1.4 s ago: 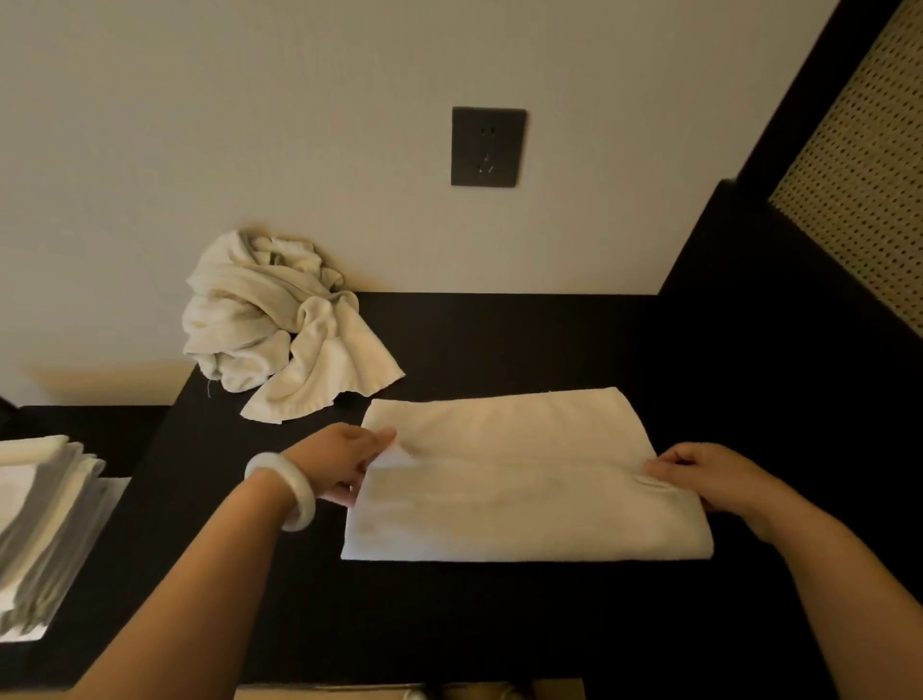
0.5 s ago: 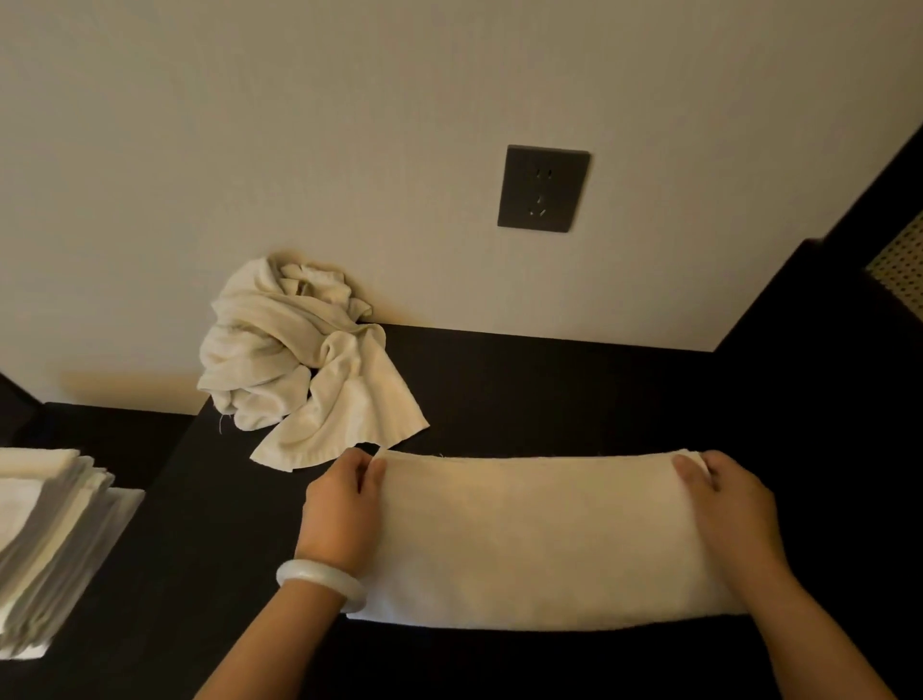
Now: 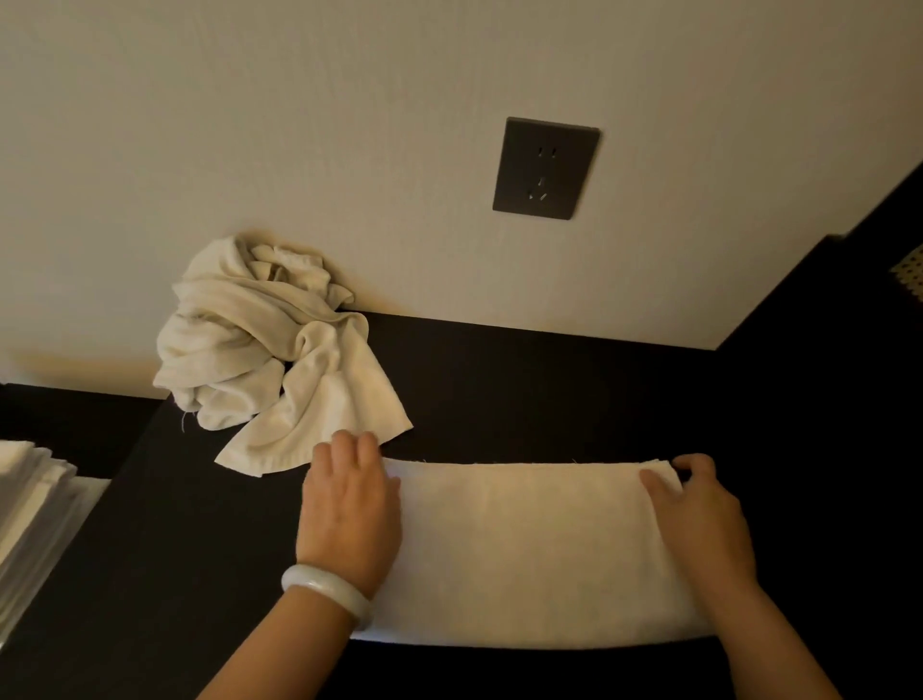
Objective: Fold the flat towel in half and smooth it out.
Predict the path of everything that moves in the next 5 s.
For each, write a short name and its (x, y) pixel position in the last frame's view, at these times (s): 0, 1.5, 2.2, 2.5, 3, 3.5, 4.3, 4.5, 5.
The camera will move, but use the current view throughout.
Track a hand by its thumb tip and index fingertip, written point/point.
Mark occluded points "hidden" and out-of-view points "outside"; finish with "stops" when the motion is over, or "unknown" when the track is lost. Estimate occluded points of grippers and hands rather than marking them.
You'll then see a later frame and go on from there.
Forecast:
white towel: (522, 553) (525, 556) (541, 547) (541, 542) (525, 540) (525, 539) (522, 545) (513, 543) (530, 542)
left hand: (394, 470)/(380, 444) (433, 527)/(419, 455) (364, 513)/(365, 512) (378, 472)/(380, 485) (329, 485)/(328, 466) (354, 533)/(320, 484) (436, 534)/(414, 464) (467, 522)/(454, 457) (419, 526)/(386, 457)
right hand: (649, 470)/(680, 464) (596, 515)/(621, 458) (388, 514)/(382, 465) (396, 510)/(380, 473) (372, 535)/(360, 472) (353, 533)/(335, 480) (605, 503)/(638, 447) (521, 512)/(531, 449) (656, 503)/(689, 452)

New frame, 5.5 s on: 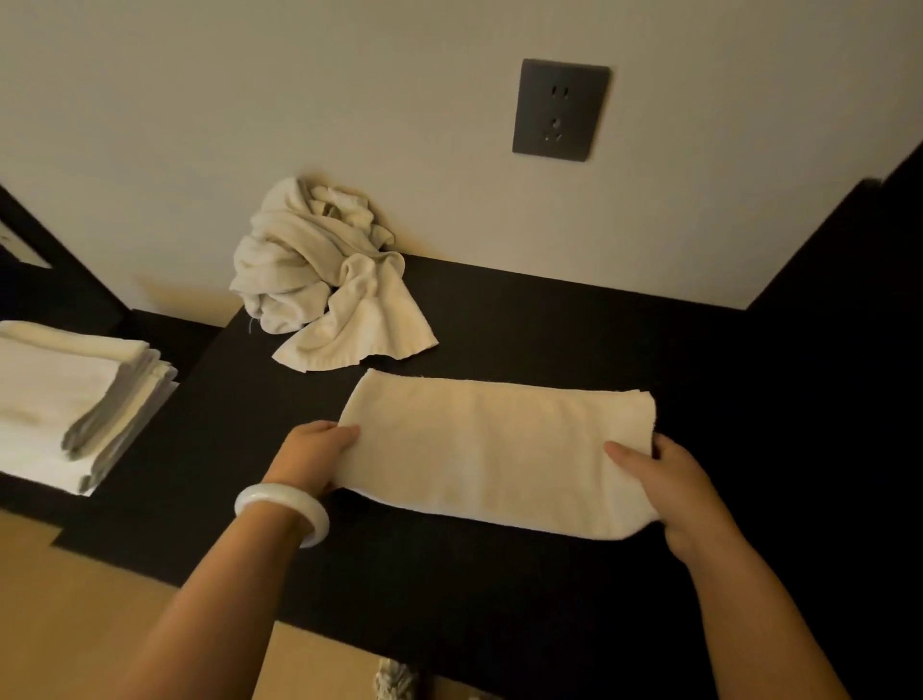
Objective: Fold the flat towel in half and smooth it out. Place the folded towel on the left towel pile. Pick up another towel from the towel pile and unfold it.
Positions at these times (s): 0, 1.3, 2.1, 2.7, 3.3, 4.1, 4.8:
white towel: (498, 453) outside (34, 390) (32, 397) (46, 402) (66, 375) (66, 375)
white towel: (339, 277) (339, 277) (339, 277) (339, 277) (339, 277) (339, 277) (376, 279)
left hand: (358, 428)/(354, 427) outside outside outside outside/(5, 367) (160, 403)/(193, 390) (341, 339)/(359, 316)
right hand: (603, 443)/(625, 432) (22, 388)/(31, 367) (83, 389)/(96, 390) (79, 412)/(119, 396) (28, 412)/(65, 375) (167, 404)/(185, 400) (361, 321)/(394, 307)

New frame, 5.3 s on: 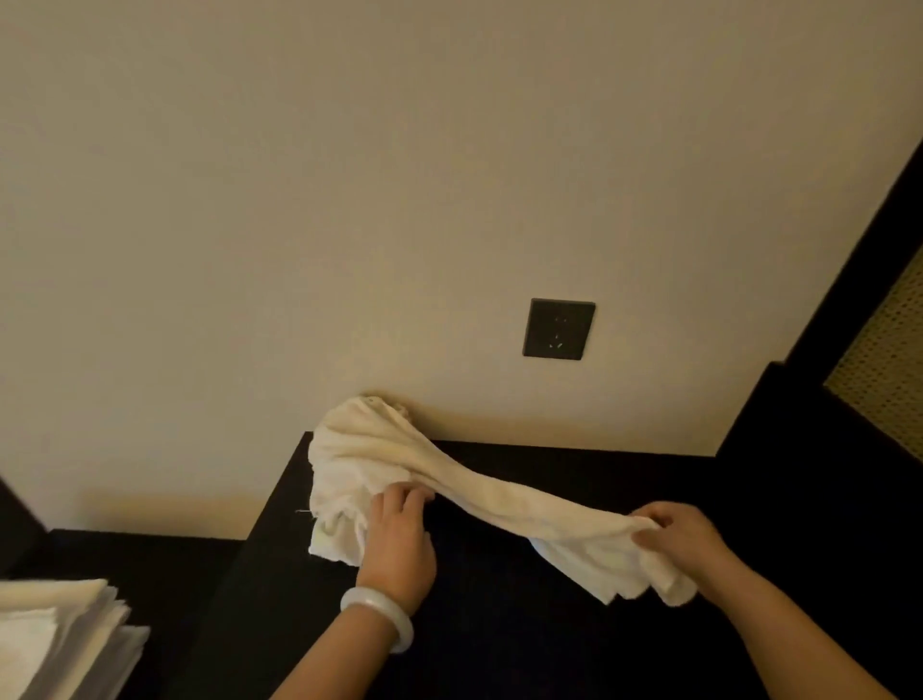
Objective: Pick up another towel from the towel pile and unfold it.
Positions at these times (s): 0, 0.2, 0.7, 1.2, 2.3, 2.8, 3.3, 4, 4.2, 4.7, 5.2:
white towel: (483, 495) (494, 500) (456, 497) (522, 491) (553, 509) (533, 462) (537, 510) (539, 505) (547, 493) (567, 540) (594, 524)
left hand: (428, 525)/(437, 486) (484, 538)/(490, 482) (450, 540)/(446, 472) (398, 522)/(413, 464) (590, 407)/(582, 417) (516, 404)/(503, 412) (491, 518)/(503, 491) (583, 543)/(569, 546) (556, 490)/(533, 505) (550, 529)/(545, 545) (590, 523)/(609, 509)
right hand: (634, 541)/(624, 530) (628, 539)/(620, 509) (469, 498)/(476, 448) (576, 484)/(572, 476) (613, 443)/(627, 441) (652, 396)/(658, 397) (600, 577)/(614, 564) (605, 523)/(596, 516) (625, 466)/(617, 463) (603, 530)/(595, 487) (582, 521)/(571, 499)

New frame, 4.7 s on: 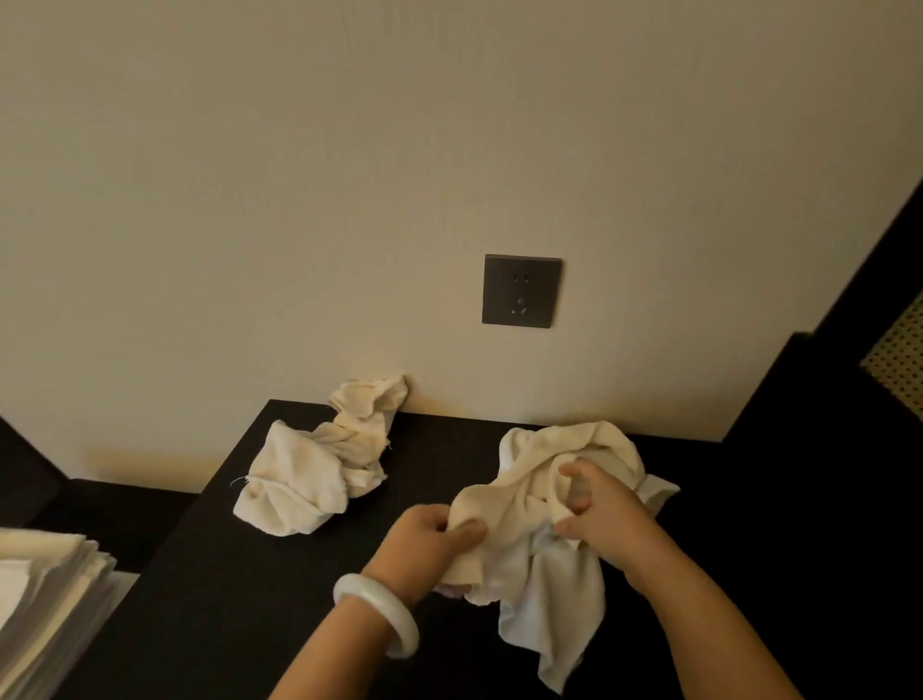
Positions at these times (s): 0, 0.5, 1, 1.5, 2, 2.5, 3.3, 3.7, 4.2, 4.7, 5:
white towel: (545, 522) (568, 505) (568, 510) (561, 508) (567, 526) (573, 529) (559, 510) (515, 443) (508, 413) (494, 446) (513, 434)
left hand: (483, 524)/(478, 540) (520, 524)/(542, 509) (518, 526)/(534, 519) (509, 504)/(509, 499) (561, 433)/(570, 430) (543, 431)/(533, 439) (403, 426)/(420, 419) (338, 283)/(338, 298) (272, 227)/(274, 231) (274, 246)/(285, 232) (336, 198)/(332, 206)
right hand: (553, 526)/(554, 476) (514, 519)/(500, 495) (544, 491)/(542, 504) (523, 516)/(520, 493) (612, 521)/(604, 505) (639, 494)/(632, 486) (659, 445)/(649, 441) (727, 340)/(732, 331) (780, 282)/(790, 274) (779, 315)/(788, 290) (751, 311)/(770, 291)

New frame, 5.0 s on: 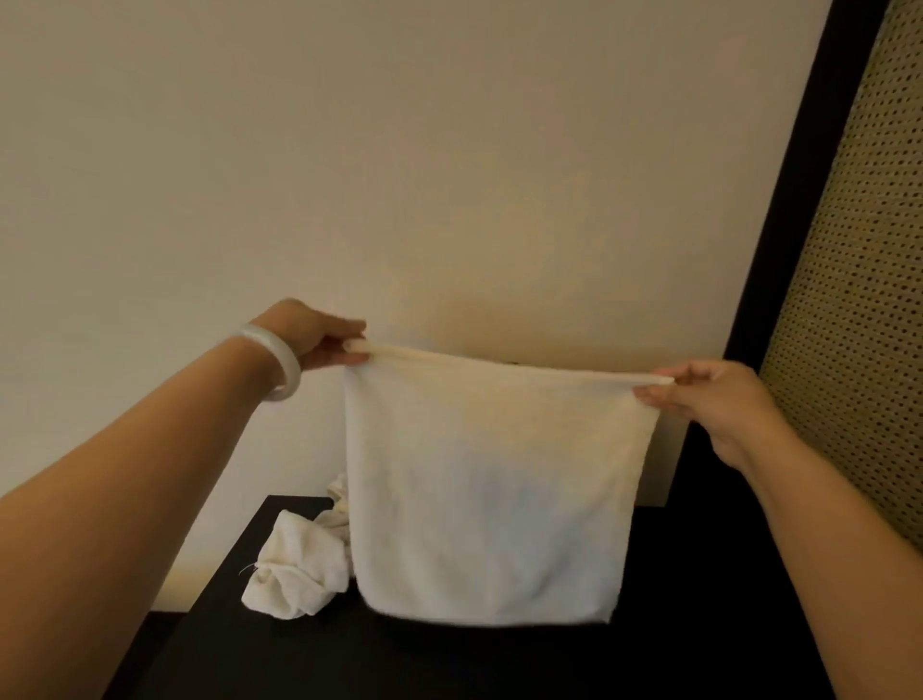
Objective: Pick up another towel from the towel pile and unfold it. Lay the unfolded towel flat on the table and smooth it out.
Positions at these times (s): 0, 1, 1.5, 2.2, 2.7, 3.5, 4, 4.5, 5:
white towel: (493, 491) (499, 657) (497, 670) (497, 647) (504, 644) (493, 619) (497, 620) (493, 623) (491, 632)
left hand: (367, 331)/(364, 336) outside (481, 688)/(472, 624) (479, 600)/(476, 552) (472, 594)/(461, 545) (472, 595)/(462, 548) (471, 595)/(460, 547) (471, 595)/(461, 545) (457, 579)/(448, 537)
right hand: (641, 395)/(652, 381) outside (494, 676)/(496, 616) (485, 599)/(489, 553) (577, 556)/(579, 541) (562, 573)/(565, 568) (582, 542)/(584, 531) (538, 561)/(547, 523) (511, 571)/(522, 531)

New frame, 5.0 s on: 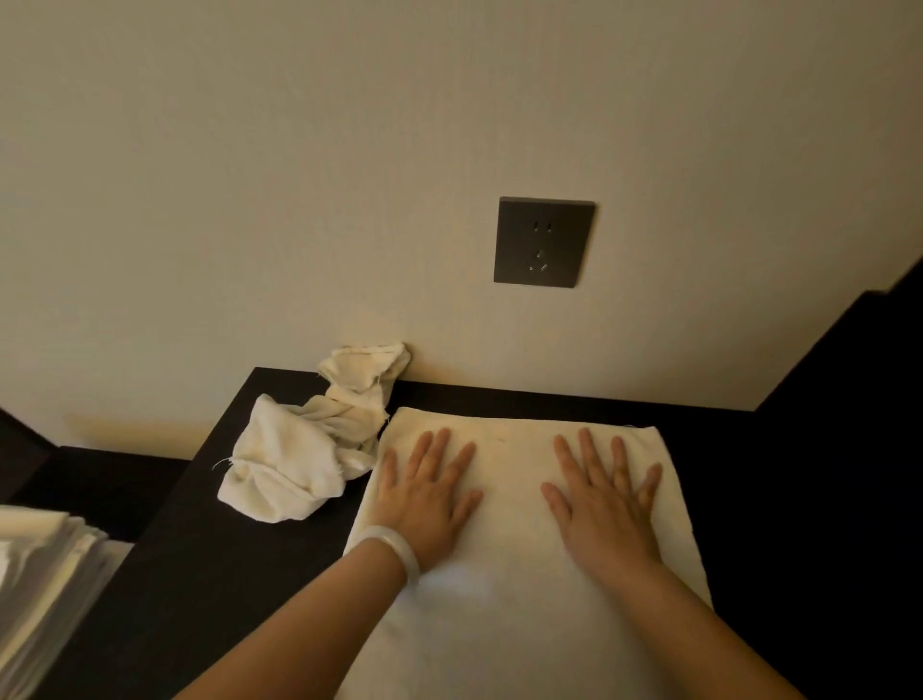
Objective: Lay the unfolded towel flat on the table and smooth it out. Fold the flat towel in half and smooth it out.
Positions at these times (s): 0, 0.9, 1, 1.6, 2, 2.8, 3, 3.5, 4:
white towel: (516, 548) (518, 554) (515, 560) (515, 664) (519, 672) (524, 646) (524, 644) (509, 623) (514, 623)
left hand: (478, 489)/(469, 436) (469, 510)/(456, 452) (441, 511)/(419, 453) outside/(429, 670) outside (388, 586)/(374, 554) (372, 551)/(372, 555) (354, 535)/(356, 546) (495, 576)/(488, 510)
right hand: (545, 480)/(563, 433) (557, 510)/(586, 457) (601, 512)/(643, 466) outside outside (650, 585)/(655, 564) (665, 570)/(657, 560) (651, 514)/(648, 519) (621, 523)/(640, 489)

